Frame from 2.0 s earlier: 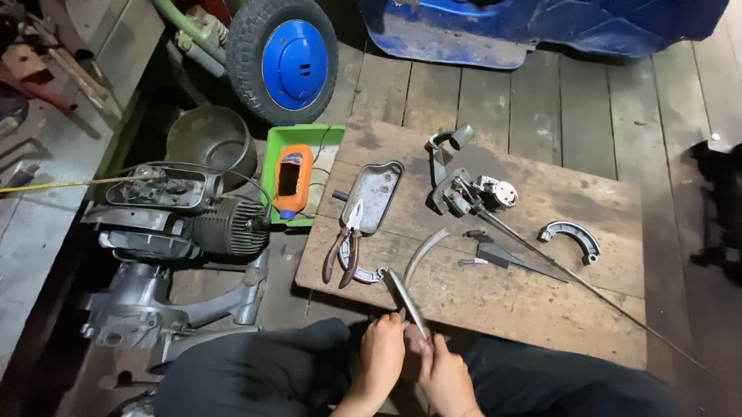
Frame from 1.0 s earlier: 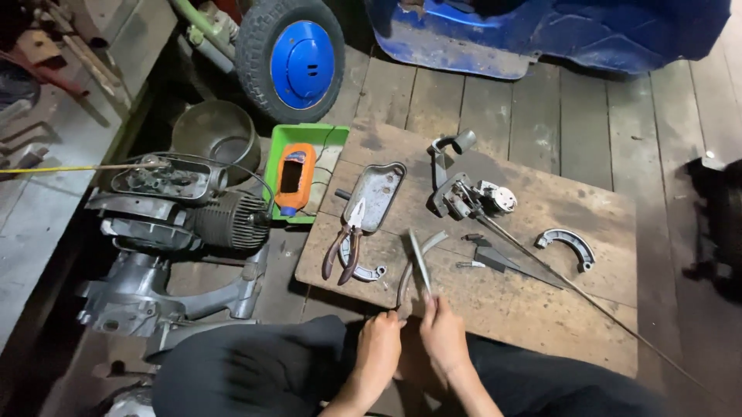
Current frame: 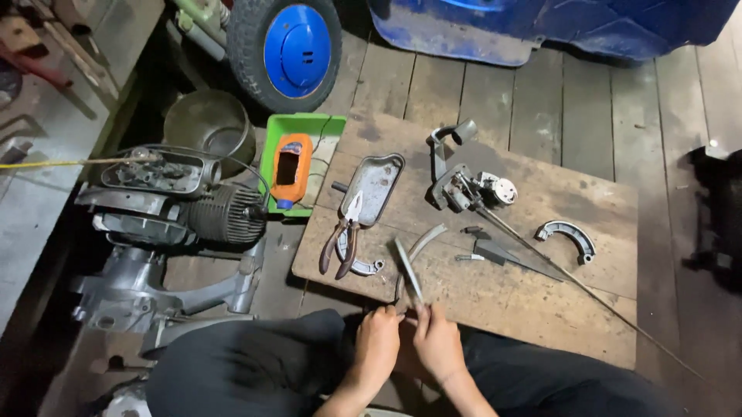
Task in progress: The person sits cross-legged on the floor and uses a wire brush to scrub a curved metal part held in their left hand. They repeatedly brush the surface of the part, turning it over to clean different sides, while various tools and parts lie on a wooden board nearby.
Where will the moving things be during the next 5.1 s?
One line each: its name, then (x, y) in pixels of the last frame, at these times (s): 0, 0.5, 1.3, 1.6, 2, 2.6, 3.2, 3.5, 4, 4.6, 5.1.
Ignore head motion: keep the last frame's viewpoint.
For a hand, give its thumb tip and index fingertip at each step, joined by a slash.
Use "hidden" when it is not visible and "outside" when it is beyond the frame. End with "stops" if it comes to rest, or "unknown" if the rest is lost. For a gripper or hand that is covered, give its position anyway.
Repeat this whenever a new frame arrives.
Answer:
wire brush: (410, 275) (408, 299) (424, 251) (417, 271) (428, 248) (424, 255) (424, 264) (412, 294) (434, 259) (430, 262) (434, 251)
right hand: (422, 313)/(426, 316) (420, 342)/(424, 343) (431, 288)/(432, 292) (428, 315)/(430, 313) (433, 289)/(435, 292) (432, 294)/(434, 299) (433, 305)/(436, 307) (425, 342)/(428, 335) (440, 300)/(439, 301) (437, 304)/(437, 307) (437, 289)/(439, 293)

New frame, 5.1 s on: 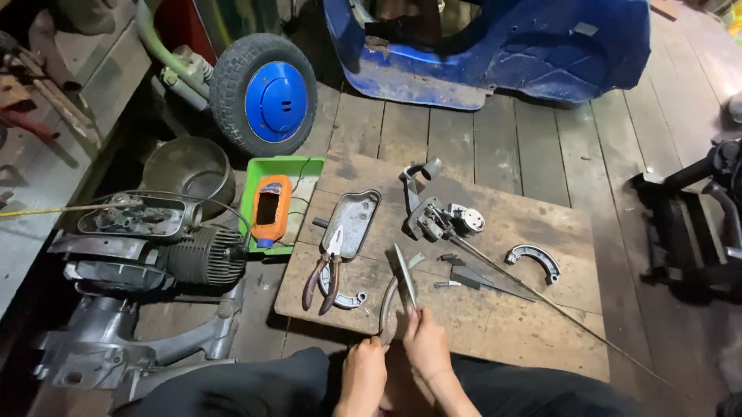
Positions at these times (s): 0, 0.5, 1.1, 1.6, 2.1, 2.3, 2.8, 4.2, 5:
wire brush: (407, 277) (414, 276) (418, 281) (413, 280) (405, 300) (418, 279) (429, 281) (400, 312) (413, 285)
left hand: (382, 349)/(377, 354) (384, 349)/(380, 354) (392, 353)/(390, 363) (390, 350)/(390, 358) (389, 359)/(379, 365) (379, 361)/(378, 367) (388, 351)/(382, 356) (388, 355)/(388, 358) (390, 358)/(388, 362)
right hand: (412, 315)/(414, 318) (417, 313)/(417, 317) (422, 318)/(421, 326) (419, 319)/(419, 322) (414, 335)/(413, 347) (424, 316)/(422, 322) (433, 320)/(432, 327) (415, 349)/(428, 354) (425, 321)/(433, 326)

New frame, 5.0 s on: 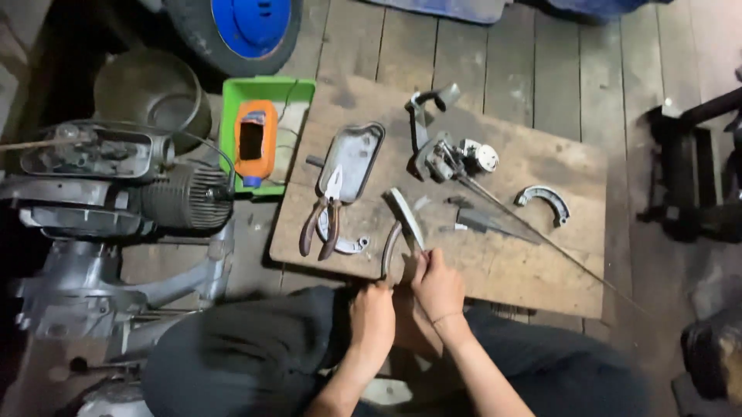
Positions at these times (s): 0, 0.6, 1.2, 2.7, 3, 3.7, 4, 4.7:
wire brush: (409, 220) (408, 229) (423, 215) (419, 268) (386, 289) (394, 281) (396, 210) (394, 213)
curved metal lever: (392, 236) (392, 245) (394, 238) (374, 250) (374, 244) (386, 246) stops
left hand: (384, 292)/(382, 295) (390, 300)/(383, 301) (387, 293)/(382, 298) (343, 286)/(348, 300) (348, 289)/(354, 299) (368, 301)/(367, 298) (370, 300)/(362, 299) (364, 298)/(351, 298)
right hand: (421, 258)/(429, 262) (419, 262)/(429, 269) (433, 251)/(443, 254) (437, 307)/(428, 326) (406, 326)/(410, 344) (412, 320)/(417, 327) (405, 240)/(410, 258) (404, 245)/(411, 266)

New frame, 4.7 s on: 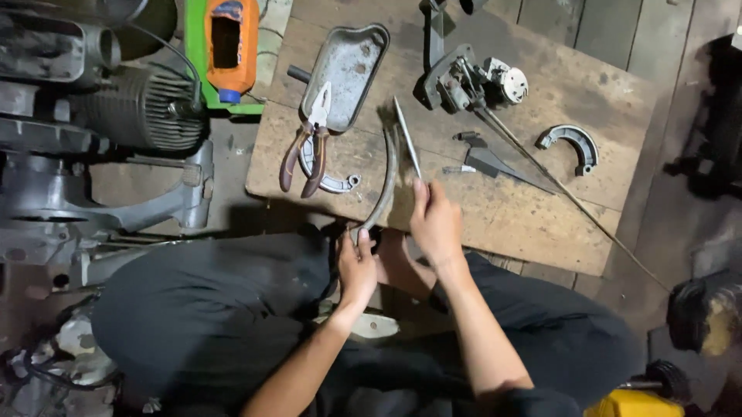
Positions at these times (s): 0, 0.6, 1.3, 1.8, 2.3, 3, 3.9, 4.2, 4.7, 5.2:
wire brush: (409, 141) (408, 204) (399, 228) (405, 213) (414, 179) (403, 232) (430, 137) (403, 245) (421, 213) (414, 156)
left hand: (364, 232)/(349, 228) (367, 232)/(357, 225) (367, 229)/(358, 223) (366, 230)/(360, 224) (365, 229)/(359, 224) (368, 230)/(362, 224) (370, 225)/(362, 221) (369, 226)/(363, 223) (361, 226)/(372, 232) (359, 227)/(374, 235)
right hand: (417, 183)/(421, 206) (414, 243)/(416, 262) (414, 269)/(414, 287) (416, 254)/(416, 273) (421, 219)/(417, 240) (414, 272)/(415, 289) (436, 180)/(431, 195) (413, 281)/(415, 299) (430, 259)/(426, 274) (424, 203)/(422, 224)

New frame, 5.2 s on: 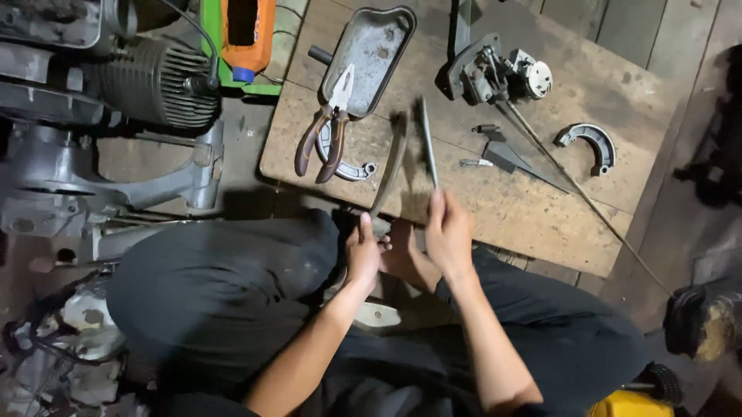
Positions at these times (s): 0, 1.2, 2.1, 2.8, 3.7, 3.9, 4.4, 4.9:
wire brush: (429, 146) (433, 138) (442, 173) (521, 161) (409, 177) (458, 165) (421, 177) (441, 198)
left hand: (364, 217)/(378, 226) (363, 210)/(376, 226) (361, 207)/(372, 212) (362, 210)/(382, 218) (367, 209)/(380, 216) (368, 211)/(378, 216) (390, 217)/(374, 205) (400, 239)/(393, 240)
right hand: (436, 194)/(432, 216) (438, 182)/(425, 206) (450, 210)/(436, 245) (515, 218)/(474, 217) (425, 222)/(424, 240) (463, 221)/(442, 222) (439, 222)/(430, 242) (458, 242)/(445, 267)

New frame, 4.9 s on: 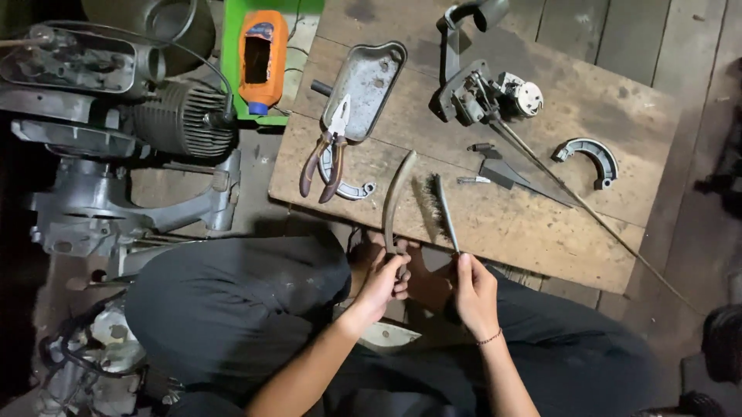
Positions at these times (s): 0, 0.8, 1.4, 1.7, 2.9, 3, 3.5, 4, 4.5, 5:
wire brush: (446, 215) (422, 206) (434, 179) (429, 193) (438, 195) (434, 203) (436, 181) (429, 187) (436, 183) (427, 196)
curved metal lever: (392, 198) (403, 204) (405, 184) (414, 187) (403, 186) (404, 188) (410, 197) (414, 193) (416, 191) (412, 197)
left hand: (409, 256)/(404, 257) (417, 247)/(404, 240) (411, 234)/(407, 237) (416, 238)/(413, 236) (411, 235)/(401, 226) (413, 237)/(406, 231) (413, 243)/(407, 244) stops
right hand: (465, 258)/(454, 282) (439, 243)/(444, 255) (451, 223)/(452, 230) (444, 238)/(444, 242) (454, 240)/(449, 251) (449, 252)/(446, 258) (442, 220)/(449, 232) (443, 233)/(443, 234) (450, 229)/(451, 225) (439, 239)/(442, 248)

